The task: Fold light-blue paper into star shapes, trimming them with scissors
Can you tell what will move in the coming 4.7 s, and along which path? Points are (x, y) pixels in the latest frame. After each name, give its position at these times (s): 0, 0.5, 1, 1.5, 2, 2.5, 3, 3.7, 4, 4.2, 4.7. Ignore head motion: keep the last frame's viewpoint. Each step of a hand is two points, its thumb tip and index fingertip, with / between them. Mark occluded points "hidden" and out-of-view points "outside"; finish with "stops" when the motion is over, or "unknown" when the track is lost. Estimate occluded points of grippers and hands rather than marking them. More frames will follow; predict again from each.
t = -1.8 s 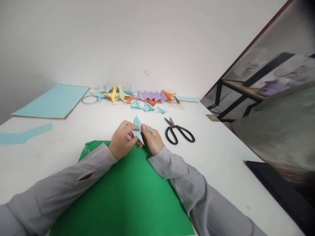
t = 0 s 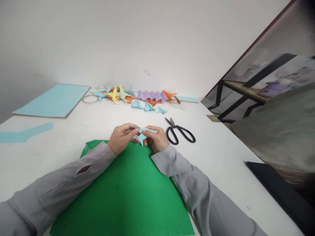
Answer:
left hand: (140, 130)/(139, 129) (140, 129)/(137, 130) (141, 131)/(134, 131) (141, 131)/(136, 132) (141, 132)/(137, 132) (142, 132)/(136, 132) (141, 133)/(137, 137) stops
right hand: (141, 131)/(142, 134) (137, 134)/(139, 138) (135, 135)/(137, 139) (135, 136)/(138, 138) (135, 136)/(138, 139) (134, 137)/(137, 139) (135, 136)/(139, 139) (135, 137)/(139, 139) (139, 131)/(140, 139) (139, 132)/(139, 139) (137, 134)/(138, 139)

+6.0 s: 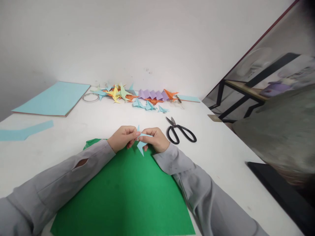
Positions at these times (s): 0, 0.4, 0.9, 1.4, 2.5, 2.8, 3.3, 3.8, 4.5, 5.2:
light-blue folded paper star: (141, 141) (141, 142) (139, 134) (136, 123) (145, 129) (143, 129) (143, 129) (143, 128) (147, 126) (148, 126)
left hand: (144, 132)/(135, 140) (144, 133)/(134, 141) (139, 126)/(132, 135) (132, 120)/(132, 129) (145, 139)/(138, 141) (145, 141)/(138, 143) (144, 138)/(137, 141) (143, 137)/(139, 140) (142, 132)/(137, 136) (139, 125)/(139, 135)
right hand: (136, 139)/(138, 140) (136, 140)/(138, 141) (144, 128)/(142, 133) (132, 139)/(137, 138) (138, 131)/(140, 142) (137, 132)/(138, 140) (138, 130)/(141, 141) (139, 128)/(142, 141) (140, 128)/(142, 136) (140, 128)/(141, 134)

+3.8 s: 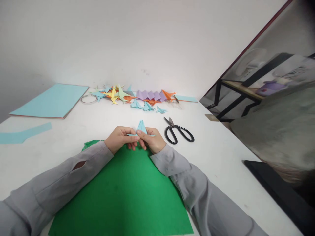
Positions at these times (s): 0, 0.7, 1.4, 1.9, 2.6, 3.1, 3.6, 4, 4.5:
light-blue folded paper star: (141, 128) (145, 127) (146, 127) (145, 127) (144, 126) (141, 128) (138, 128) (136, 127) (137, 134)
left hand: (141, 138)/(137, 141) (141, 133)/(136, 137) (137, 126)/(137, 136) (140, 132)/(138, 136) (140, 131)/(137, 135) (142, 138)/(138, 142) (140, 135)/(135, 137) (140, 135)/(136, 140) (137, 138)/(134, 141)
right hand: (137, 129)/(140, 142) (138, 129)/(140, 137) (138, 129)/(140, 134) (137, 129)/(137, 136) (139, 128)/(139, 135) (137, 130)/(139, 138) (142, 125)/(141, 136) (136, 130)/(139, 141) (138, 129)/(138, 142)

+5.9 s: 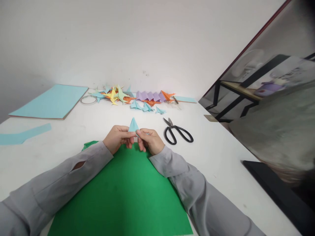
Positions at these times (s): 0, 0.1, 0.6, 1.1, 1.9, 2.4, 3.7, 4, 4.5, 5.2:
light-blue folded paper star: (133, 127) (134, 128) (135, 125) (133, 128) (130, 134) (132, 135) (131, 137) stops
left hand: (138, 133)/(134, 139) (136, 129)/(134, 138) (136, 129)/(135, 131) (136, 131)/(134, 132) (135, 133)/(135, 128) (135, 140)/(135, 127) (134, 136)/(135, 129) (136, 136)/(136, 130) (136, 141)/(138, 128) (136, 139)/(138, 128)
right hand: (137, 129)/(139, 141) (139, 127)/(137, 139) (138, 127)/(140, 131) (134, 131)/(138, 134) (138, 139)/(131, 141) (139, 136)/(142, 136) (136, 136)/(137, 135) (134, 143)/(135, 137) (136, 139)/(137, 137) (136, 140)/(136, 137)

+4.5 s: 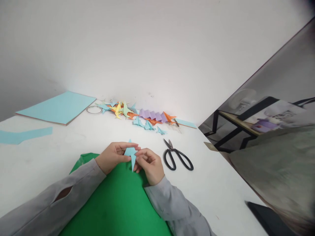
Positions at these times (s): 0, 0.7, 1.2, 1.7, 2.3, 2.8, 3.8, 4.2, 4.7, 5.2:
light-blue folded paper star: (131, 155) (132, 156) (133, 157) (133, 157) (133, 157) (134, 151) (133, 148) (134, 147) (133, 149) (132, 150)
left hand: (135, 160)/(138, 146) (136, 157)/(139, 146) (136, 153)/(136, 150) (135, 153)/(135, 150) (134, 154)/(135, 151) (136, 158)/(135, 152) (135, 157)/(133, 153) (135, 155)/(134, 152) (136, 155)/(134, 138) (136, 154)/(134, 152)
right hand: (135, 157)/(137, 155) (134, 158)/(135, 155) (135, 158)/(135, 157) (134, 157)/(134, 155) (134, 158)/(134, 154) (137, 155)/(135, 153) (140, 152)/(138, 155) (137, 153)/(137, 154) stops

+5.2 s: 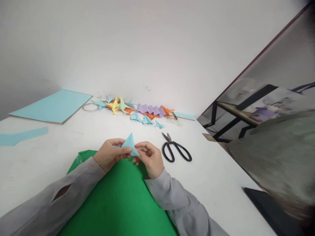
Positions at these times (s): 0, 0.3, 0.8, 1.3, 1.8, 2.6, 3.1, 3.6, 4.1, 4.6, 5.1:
left hand: (134, 149)/(132, 147) (133, 150)/(130, 148) (134, 153)/(130, 150) (135, 154)/(133, 149) (135, 156)/(133, 150) (134, 154)/(133, 149) (134, 154)/(133, 149) (135, 153)/(132, 148) (136, 158)/(132, 151) (137, 159)/(134, 152) (135, 151)/(130, 149)
right hand: (134, 149)/(135, 148) (133, 149)/(133, 153) (134, 148)/(134, 152) (133, 148)/(136, 151) (133, 150)/(135, 153) (137, 144)/(136, 154) (132, 148)/(134, 154) (133, 146)/(135, 154) (132, 147)/(135, 156) (132, 147)/(136, 158) (129, 149)/(137, 163)

